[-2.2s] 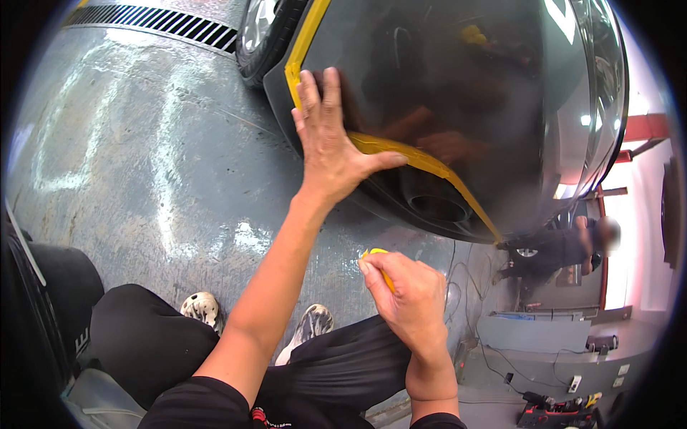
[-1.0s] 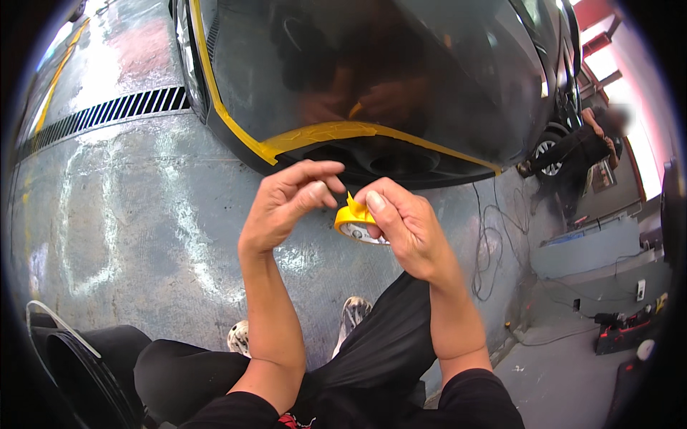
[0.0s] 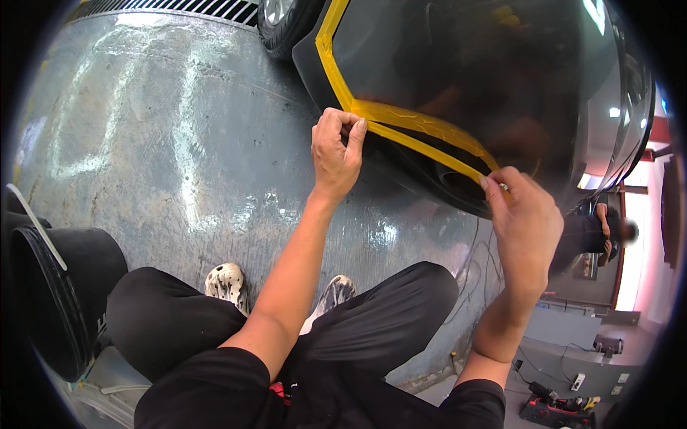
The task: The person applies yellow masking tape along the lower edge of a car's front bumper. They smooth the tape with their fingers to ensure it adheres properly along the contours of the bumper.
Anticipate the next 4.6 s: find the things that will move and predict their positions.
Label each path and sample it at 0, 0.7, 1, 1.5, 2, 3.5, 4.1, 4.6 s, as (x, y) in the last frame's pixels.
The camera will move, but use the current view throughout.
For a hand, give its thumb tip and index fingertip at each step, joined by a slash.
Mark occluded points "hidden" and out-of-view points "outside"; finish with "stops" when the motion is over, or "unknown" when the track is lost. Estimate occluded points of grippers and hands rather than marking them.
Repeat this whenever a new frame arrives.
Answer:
yellow masking tape roll: (505, 195) (498, 181) (497, 181) (489, 174) (479, 199) (459, 264) (497, 254) (493, 258)
left hand: (364, 121)/(355, 126) (366, 128)/(353, 121) (416, 162)/(390, 122) (454, 148)/(387, 64) (475, 161)/(404, 61) (493, 244)/(502, 236) (503, 243)/(497, 236) (490, 252)/(487, 247)
right hand: (487, 179)/(496, 184) (474, 159)/(496, 174) (474, 158)/(496, 173) (472, 157)/(490, 168) (460, 182)/(466, 187) (462, 262)/(457, 246) (500, 256)/(500, 246) (494, 260)/(493, 247)

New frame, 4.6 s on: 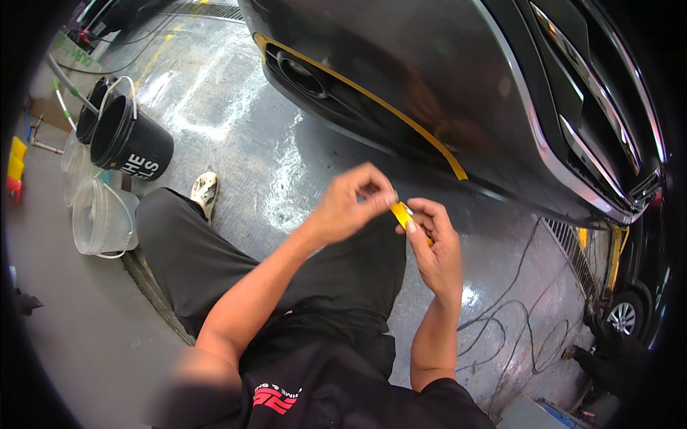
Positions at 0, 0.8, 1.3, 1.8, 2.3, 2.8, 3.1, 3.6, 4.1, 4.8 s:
yellow masking tape roll: (411, 223) (408, 219) (454, 216) (472, 205) (463, 214) stops
left hand: (392, 199)/(390, 191) (388, 195)/(393, 188) (337, 124)/(331, 122) (350, 91)/(348, 86) (352, 89)/(348, 85) (354, 98)/(331, 65) (348, 74)/(343, 13) (396, 113)/(432, 49) (373, 108)/(429, 61) (385, 109)/(424, 54)
right hand: (409, 223)/(412, 204) (412, 219)/(417, 199) (444, 206)/(446, 198) (460, 188)/(470, 196) (467, 181)/(474, 193) (466, 180)/(473, 192) (467, 179)/(474, 191) (464, 178)/(472, 193) stops

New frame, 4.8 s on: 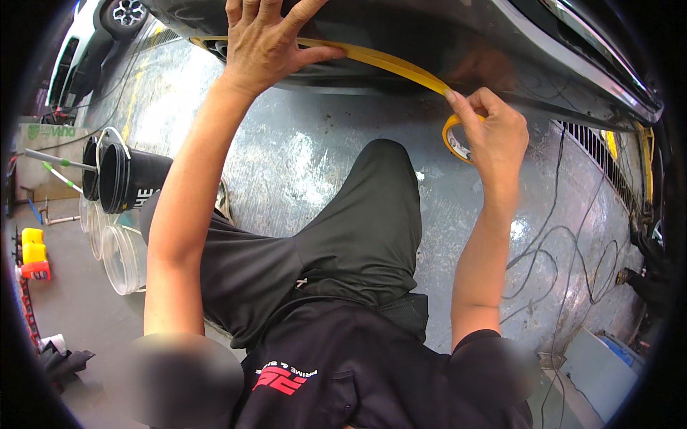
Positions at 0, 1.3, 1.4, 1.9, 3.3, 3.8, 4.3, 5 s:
yellow masking tape roll: (464, 137) (412, 189) (442, 193) (442, 230) (511, 204) (559, 202) (564, 198) (538, 201)
left hand: (337, 50)/outside (417, 92)/(440, 18) (363, 74)/(385, 2) (286, 53)/(325, 16) (494, 201)/(498, 180) (555, 203)/(544, 188) outside (588, 118)/(577, 70)
right hand: (448, 94)/(466, 110) (398, 173)/(409, 183) (433, 175)/(442, 184) (447, 209)/(451, 218) (499, 202)/(494, 192) (548, 207)/(542, 200) (562, 199)/(555, 197) (539, 203)/(536, 201)

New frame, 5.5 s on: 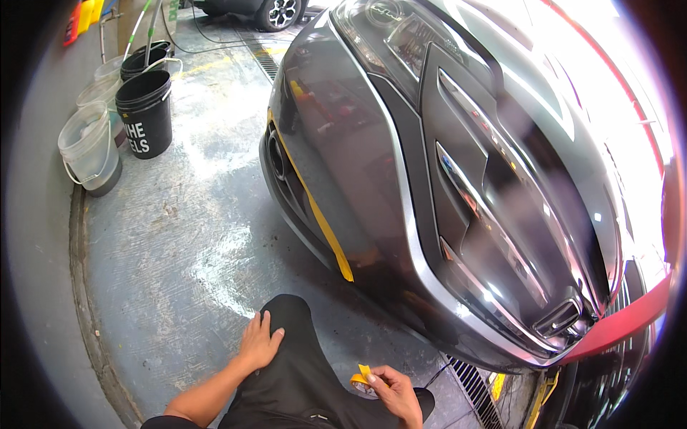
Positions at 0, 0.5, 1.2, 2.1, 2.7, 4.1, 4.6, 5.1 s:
yellow masking tape roll: (366, 383) (349, 379) (359, 374) (428, 366) (445, 367) (443, 354) (444, 356) (444, 362)
left hand: (284, 332)/(266, 312) (305, 381)/(306, 371) (347, 358)/(351, 357) (340, 260)/(335, 257) (351, 268)/(344, 264) (377, 317)/(391, 310) (391, 342)/(412, 343) (393, 343)/(413, 347)
right hand: (368, 377)/(363, 376) (347, 374)/(342, 372) (355, 370)/(351, 368) (425, 357)/(424, 363) (445, 354)/(443, 361) (438, 339)/(439, 346) (438, 341)/(443, 352) (439, 344)/(444, 355)

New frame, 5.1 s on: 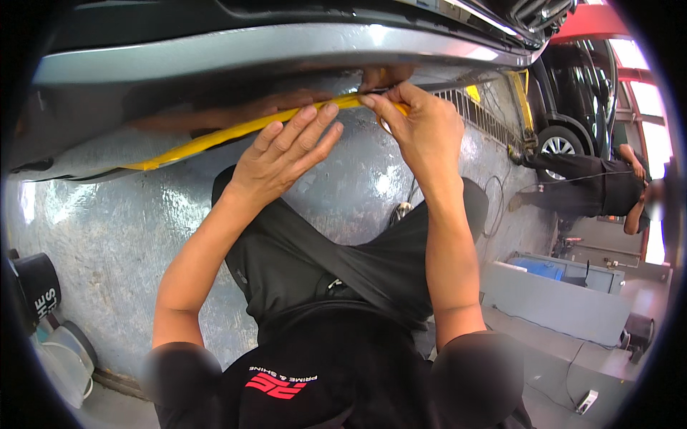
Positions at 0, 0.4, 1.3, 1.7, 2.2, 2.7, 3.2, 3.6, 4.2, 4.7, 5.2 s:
yellow masking tape roll: (395, 117) (390, 108) (382, 114) (367, 105) (438, 123) (493, 93) (486, 87) (493, 99) (492, 83) stops
left hand: (308, 139)/(336, 125) (266, 151)/(277, 135) (271, 159)/(272, 157) (308, 136)/(312, 125) (307, 159)/(297, 148) (341, 153)/(329, 151) (357, 150)/(350, 126) (358, 133)/(374, 94) (355, 116)/(366, 88) (399, 106)/(425, 79) (386, 109)/(409, 84)
right hand: (366, 99)/(387, 106) (353, 97)/(377, 101) (353, 94)/(374, 102) (352, 95)/(368, 102) (434, 128)/(421, 104) (486, 93)/(488, 92) (476, 84)/(477, 84) (483, 97)/(485, 96) (482, 76)/(482, 79) stops

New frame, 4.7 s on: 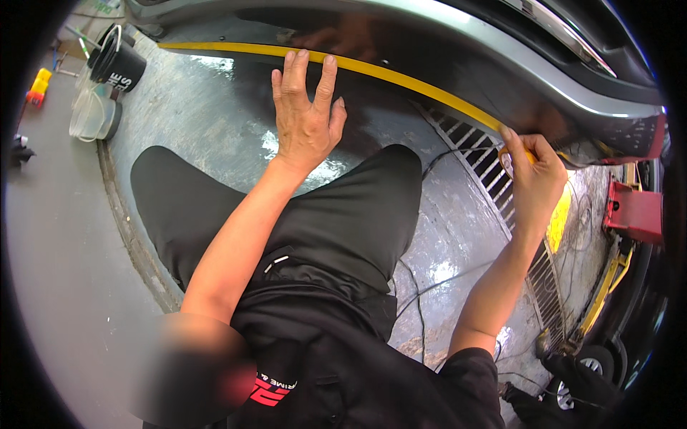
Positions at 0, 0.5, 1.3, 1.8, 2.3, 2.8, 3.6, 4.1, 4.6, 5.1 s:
yellow masking tape roll: (521, 161) (526, 158) (536, 176) (530, 162) (523, 161) (519, 159) (551, 187) (556, 177) (559, 195) (558, 175)
left hand: (340, 100)/(335, 56) (326, 98)/(306, 55) (285, 84)/(247, 43) (307, 87)/(292, 49) (303, 85)/(295, 49) (311, 90)/(308, 56) (426, 134)/(447, 125) (425, 140)/(442, 129) (418, 140)/(433, 128) (421, 141)/(442, 128)
right hand: (508, 131)/(514, 147) (511, 130)/(514, 142) (520, 153)/(525, 164) (513, 132)/(514, 144) (505, 134)/(514, 149) (504, 129)/(514, 144) (535, 166)/(540, 169) (545, 156)/(548, 162) (547, 172)/(552, 175) (547, 154)/(551, 161)

